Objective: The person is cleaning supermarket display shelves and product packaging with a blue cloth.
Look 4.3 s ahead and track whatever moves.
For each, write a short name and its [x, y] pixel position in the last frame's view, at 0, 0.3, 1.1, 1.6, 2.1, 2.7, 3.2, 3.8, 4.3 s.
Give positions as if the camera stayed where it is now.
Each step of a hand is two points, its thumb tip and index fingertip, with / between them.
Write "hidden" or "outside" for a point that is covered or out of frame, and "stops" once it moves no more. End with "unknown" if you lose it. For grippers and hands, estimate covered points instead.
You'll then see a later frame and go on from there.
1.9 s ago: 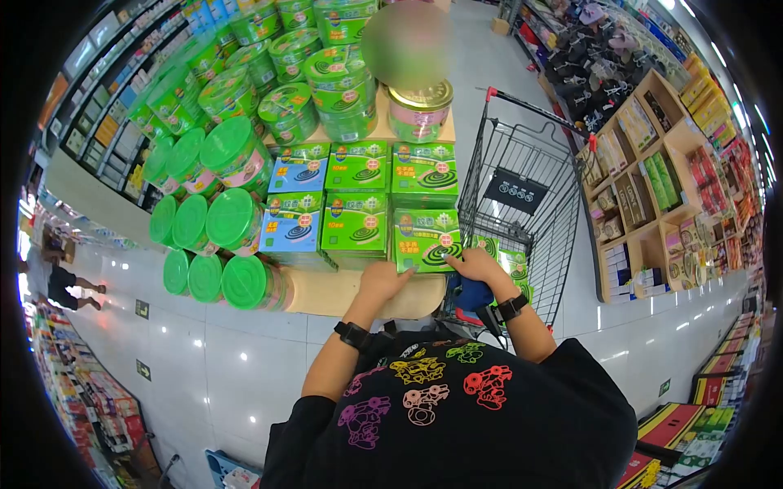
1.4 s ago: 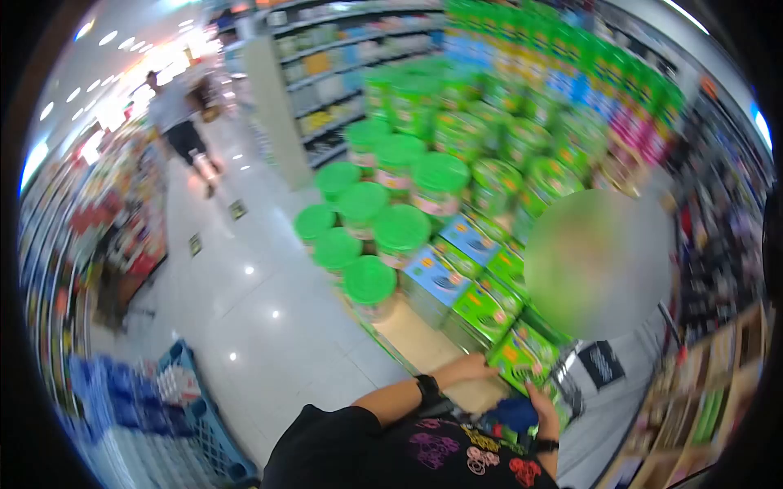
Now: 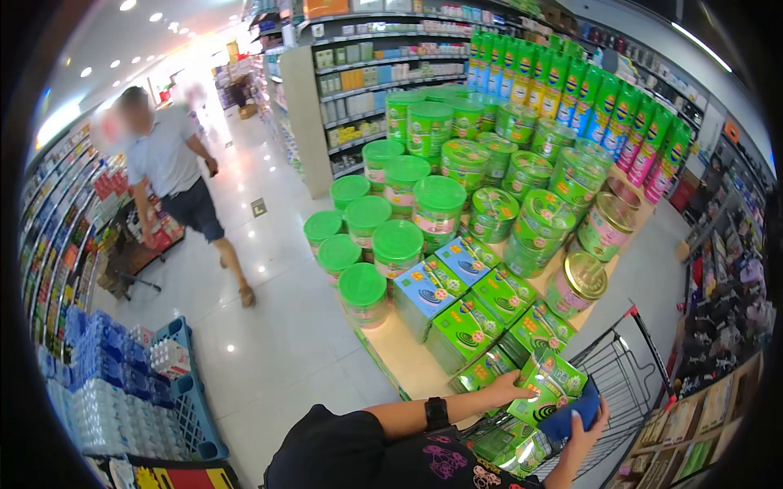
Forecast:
blue cloth: [571, 416] [581, 406] [604, 464] [624, 476] [625, 475] outside outside outside outside
green mosquito coil box: [546, 388] [557, 395] [612, 433] [605, 439] [606, 436] [598, 467] [601, 459] [592, 458] [573, 485]
left hand: [535, 394]/[529, 381] [544, 405]/[543, 390] [579, 442]/[601, 420] [576, 439]/[608, 425] [579, 433]/[609, 421] [576, 458]/[606, 451] [582, 454]/[605, 433] [580, 445]/[596, 439] [585, 455]/[591, 462]
right hand: [575, 415]/[601, 397] [543, 431]/[583, 401] [576, 466]/[608, 455] [598, 480]/[624, 468] [600, 477]/[624, 469] outside outside outside outside

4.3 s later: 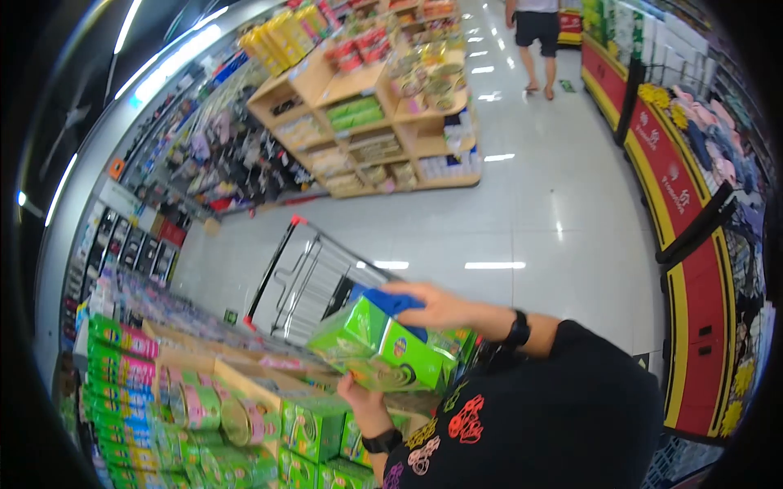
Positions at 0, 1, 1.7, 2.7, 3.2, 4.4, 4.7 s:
blue cloth: [394, 307] [387, 318] [384, 302] [387, 314] [394, 292] [446, 352] [448, 355]
green mosquito coil box: [382, 348] [364, 339] [362, 322] [370, 345] [415, 339] [429, 371] [437, 371]
left hand: [344, 376]/[350, 352] [366, 333]/[383, 321] [368, 331]/[379, 321] [369, 329]/[378, 317] [382, 333]/[397, 320] [413, 380]/[424, 387] [424, 382]/[431, 395]
right hand: [397, 320]/[376, 293] [395, 332]/[382, 299] [392, 321]/[380, 295] [382, 314]/[375, 299] [394, 301]/[389, 284] [416, 361]/[421, 349] [421, 367]/[424, 350]

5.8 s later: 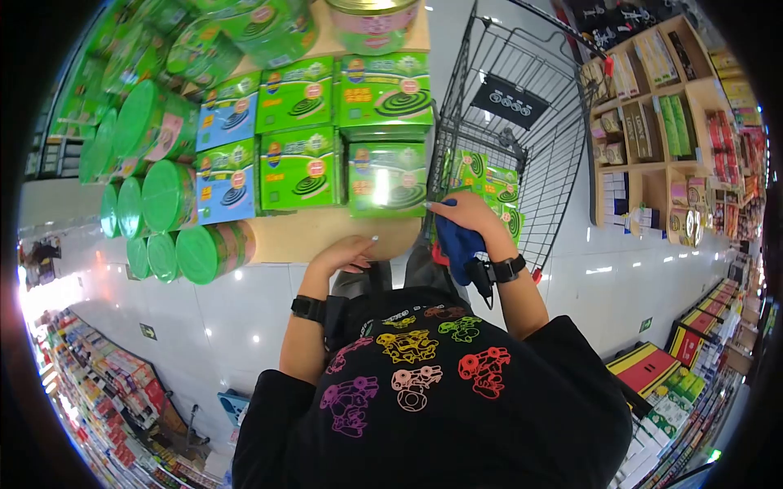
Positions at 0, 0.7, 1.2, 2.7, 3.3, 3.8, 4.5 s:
blue cloth: [460, 248] [435, 254] [437, 273] [485, 431] outside outside outside
green mosquito coil box: [387, 178] [389, 181] [393, 200] [460, 405] [460, 485] [445, 480] [404, 465]
left hand: [373, 236]/[374, 245] [368, 230]/[356, 212] [362, 243]/[351, 235] [443, 429]/[436, 408] outside outside [391, 481]/outside
right hand: [432, 208]/[444, 208] [409, 209]/[428, 205] [408, 233]/[430, 227] [500, 431]/[515, 419] outside outside outside

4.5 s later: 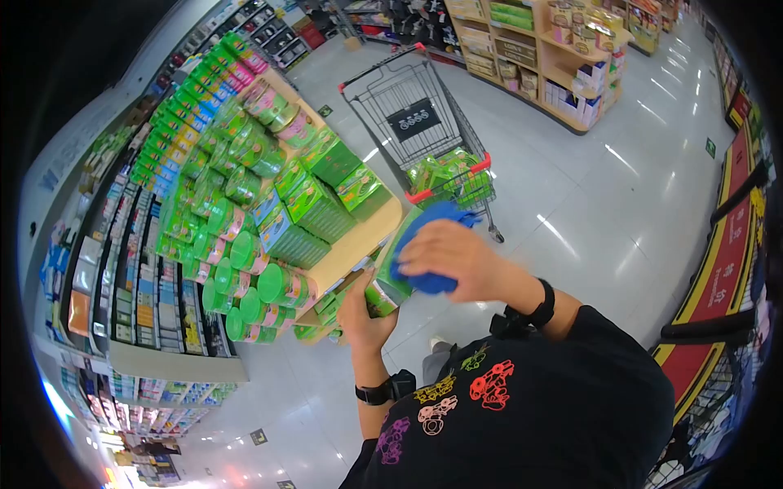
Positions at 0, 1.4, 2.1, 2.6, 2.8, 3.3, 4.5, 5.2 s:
blue cloth: [433, 244] [534, 246] [521, 247] [477, 234] [448, 274] [423, 227] [463, 128] [454, 146]
green mosquito coil box: [394, 263] [448, 248] [442, 248] [437, 215] [411, 202] [393, 235] [456, 147] [455, 161]
left hand: [396, 295]/[371, 273] [444, 252]/[468, 230] [459, 252]/[483, 229] [407, 229]/[429, 215] [375, 213]/[396, 198] [357, 232]/[374, 223] [437, 145]/[449, 144] [446, 162]/[460, 163]
right hand: [434, 277]/[414, 268] [529, 260]/[526, 216] [519, 264]/[521, 219] [456, 230]/[460, 204] [428, 234]/[428, 219] [412, 216]/[410, 204] [446, 123]/[460, 119] [442, 146]/[451, 135]

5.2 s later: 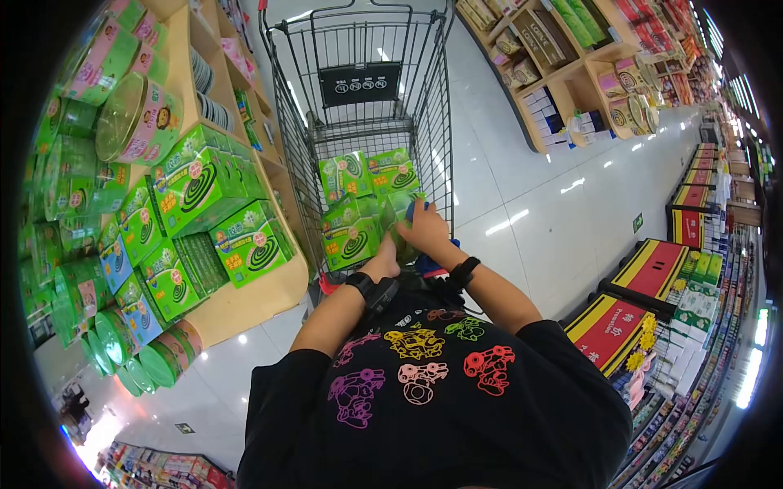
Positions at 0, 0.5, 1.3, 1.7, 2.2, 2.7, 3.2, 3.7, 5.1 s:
blue cloth: [418, 232] [425, 237] [402, 285] [296, 280] [284, 306] [290, 336] [306, 335] [222, 441] [227, 426]
green mosquito coil box: [403, 220] [402, 226] [425, 223] stops
green mosquito coil box: [251, 243] [251, 243] [251, 243] [251, 243] [251, 252] [258, 291] [266, 307] [200, 338] [163, 322]
left hand: [391, 228]/[409, 232] [395, 220]/[411, 223] [363, 236]/[377, 234] [243, 297]/[245, 297] [252, 294]/[247, 285] [246, 314]/[254, 312] [255, 341]/[247, 312] [217, 395]/[184, 373] [165, 385]/[144, 342]
right hand: [400, 225]/[421, 201] [416, 235]/[430, 215] [384, 261]/[372, 254] [270, 265]/[278, 232] [263, 288]/[275, 249] [276, 320]/[287, 289] [303, 327]/[334, 306] [249, 436]/[221, 462] [234, 434]/[214, 417]

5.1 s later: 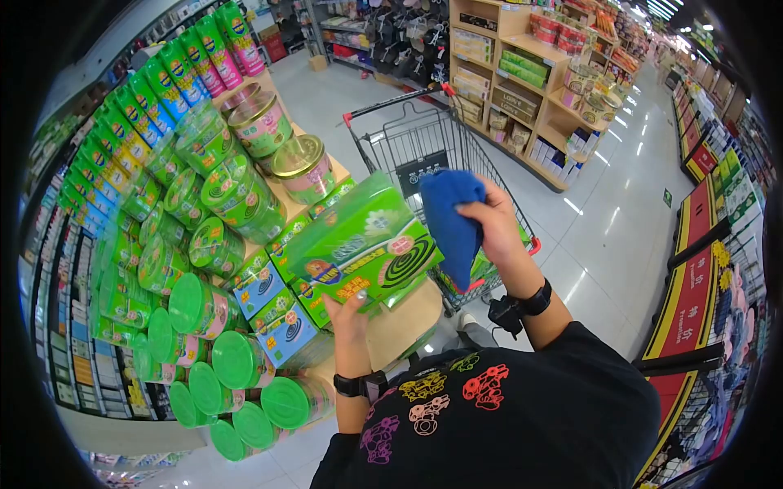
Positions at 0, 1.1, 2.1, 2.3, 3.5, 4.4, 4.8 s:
blue cloth: [453, 218] [398, 282] [405, 283] [415, 266] [472, 295] [517, 215] [510, 215]
green mosquito coil box: [361, 247] [369, 271] hidden hidden [409, 262] [480, 204] [469, 204]
left hand: [357, 293]/[337, 264] [328, 277]/[364, 253] unknown
right hand: [461, 209]/[454, 178] [407, 288]/[380, 265] [425, 298]/[393, 284] [431, 282]/[404, 259] [464, 235]/[441, 246] [496, 187]/[490, 203] [490, 197]/[482, 213]

